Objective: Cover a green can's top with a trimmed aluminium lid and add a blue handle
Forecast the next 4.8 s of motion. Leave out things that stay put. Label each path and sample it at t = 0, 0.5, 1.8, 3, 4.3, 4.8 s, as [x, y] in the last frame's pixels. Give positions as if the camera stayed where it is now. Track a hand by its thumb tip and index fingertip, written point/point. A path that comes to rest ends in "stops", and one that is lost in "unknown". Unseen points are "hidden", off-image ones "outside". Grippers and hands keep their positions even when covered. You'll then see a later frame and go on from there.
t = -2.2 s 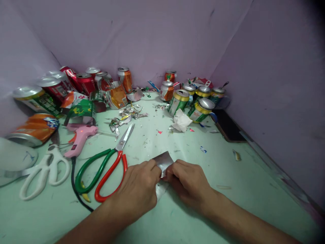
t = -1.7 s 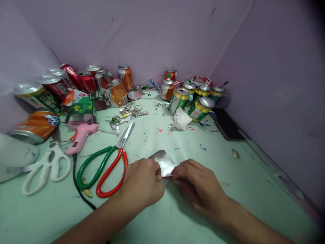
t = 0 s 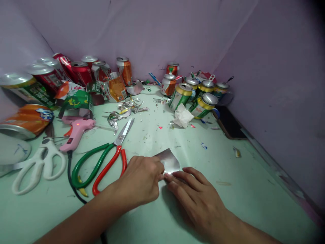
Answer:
clear plastic ruler: [161, 186] [146, 198] hidden hidden hidden hidden
left hand: [157, 174]/[157, 181] [160, 169]/[162, 174] [165, 177]/[172, 188] [162, 173]/[165, 179] [159, 177]/[167, 183] [163, 178]/[170, 181]
right hand: [179, 190]/[167, 187] [179, 178]/[171, 183] [184, 183]/[178, 189] [178, 175]/[176, 177] [185, 175]/[173, 170] [186, 178]/[175, 170]

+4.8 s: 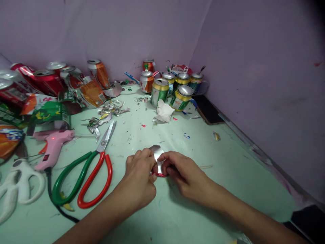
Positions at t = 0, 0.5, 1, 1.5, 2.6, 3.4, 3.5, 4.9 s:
left hand: [150, 176]/[156, 177] [150, 176]/[156, 177] [147, 178]/[155, 181] [149, 173]/[156, 177] [151, 172]/[152, 181] [151, 171]/[151, 180] [149, 171]/[150, 178] [151, 171]/[151, 172]
right hand: [171, 171]/[159, 165] [178, 150]/[175, 160] [167, 177]/[160, 178] [166, 180]/[160, 174] [161, 177]/[161, 180] [161, 173]/[160, 177] [160, 173]/[160, 177] [173, 192]/[161, 190]

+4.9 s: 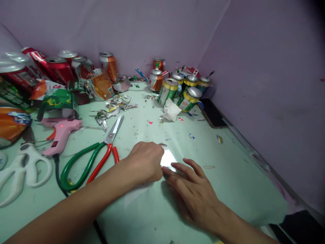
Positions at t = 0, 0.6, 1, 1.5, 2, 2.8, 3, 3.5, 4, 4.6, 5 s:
silver aluminium sheet with red backing: [167, 159] [167, 158] [165, 159] [168, 156] [168, 156] [170, 155] [171, 156] [172, 157] stops
clear plastic ruler: [137, 194] [137, 194] [150, 182] [142, 190] [134, 197] [135, 198] [136, 198] [138, 195] [141, 192] [141, 197] [141, 200]
left hand: [157, 166]/[156, 167] [157, 164]/[156, 166] [154, 168]/[159, 174] [154, 173]/[158, 175] [156, 172]/[160, 173] [158, 170]/[163, 171] [152, 171]/[165, 171] [161, 163]/[163, 170] [163, 161]/[164, 164] [159, 163]/[163, 166] [161, 166]/[166, 171]
right hand: [178, 187]/[166, 184] [170, 198]/[162, 175] [170, 195]/[164, 173] [174, 183]/[168, 177] [178, 177]/[170, 173] [183, 172]/[174, 170] [182, 170]/[176, 167] [181, 171]/[176, 169] [184, 179]/[172, 173] [177, 189]/[171, 175] [178, 190]/[172, 177]

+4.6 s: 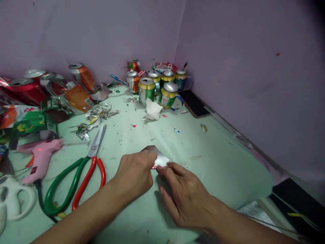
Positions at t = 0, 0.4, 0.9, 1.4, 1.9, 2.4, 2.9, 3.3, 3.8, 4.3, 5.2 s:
left hand: [145, 166]/[150, 168] [143, 170]/[150, 174] [147, 175]/[149, 180] [149, 176]/[153, 176] [145, 175]/[153, 174] [147, 169]/[157, 169] [148, 168]/[155, 169] [149, 167]/[155, 167] [151, 161]/[154, 164] [149, 185]/[157, 168] [152, 179]/[156, 171]
right hand: [162, 190]/[156, 176] [162, 190]/[156, 178] [164, 185]/[159, 182] [170, 173]/[163, 174] [170, 171]/[164, 174] [171, 167]/[166, 171] [173, 187]/[162, 183] [164, 194]/[161, 177] [162, 195]/[160, 174] [159, 199]/[160, 171] [162, 192]/[161, 171]

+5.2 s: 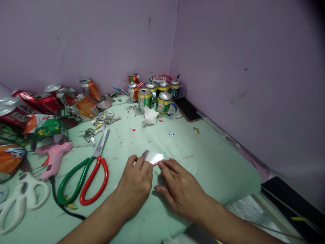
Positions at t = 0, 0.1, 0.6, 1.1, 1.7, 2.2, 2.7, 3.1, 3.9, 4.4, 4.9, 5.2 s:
silver aluminium sheet with red backing: [153, 159] [154, 158] [155, 157] [154, 156] [152, 157] [153, 163] [153, 164] [152, 165] [149, 168] [147, 166] [143, 169] [148, 166]
left hand: [149, 174]/[153, 168] [151, 174]/[152, 172] [150, 172]/[151, 176] [147, 170]/[150, 170] [144, 169]/[150, 171] [139, 178]/[150, 178] [144, 170]/[148, 175] [145, 170]/[146, 177] [144, 168]/[146, 174] [143, 168]/[142, 174] [139, 164]/[137, 170] [140, 174]/[150, 178]
right hand: [157, 185]/[157, 167] [158, 184]/[157, 167] [166, 171]/[161, 171] [167, 169]/[160, 171] [162, 165]/[160, 170] [157, 171]/[160, 173] [156, 169]/[159, 171] [156, 169]/[159, 169] [150, 151]/[148, 149] [150, 152]/[145, 143] [151, 149]/[146, 141] [152, 150]/[147, 140]

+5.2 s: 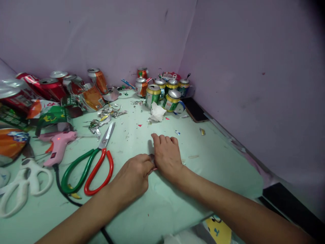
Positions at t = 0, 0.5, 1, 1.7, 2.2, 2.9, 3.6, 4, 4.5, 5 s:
silver aluminium sheet with red backing: [153, 163] [160, 161] [156, 161] [155, 161] [155, 162] [156, 162] [154, 162] [155, 162] [150, 161] [149, 163]
left hand: [146, 169]/[155, 175] [147, 177]/[151, 182] [145, 177]/[155, 175] [144, 176]/[150, 175] [144, 174]/[149, 174] [148, 164]/[146, 173] [150, 161]/[143, 166] [151, 160]/[144, 167] [148, 162]/[144, 168] [143, 164]/[142, 172]
right hand: [158, 147]/[153, 137] [182, 130]/[178, 122] [167, 166]/[158, 161] [167, 167]/[158, 163] [166, 167]/[160, 167] [162, 165]/[162, 168] [160, 163]/[163, 164] [161, 156]/[160, 156] [155, 145]/[151, 137] [153, 146]/[149, 137]

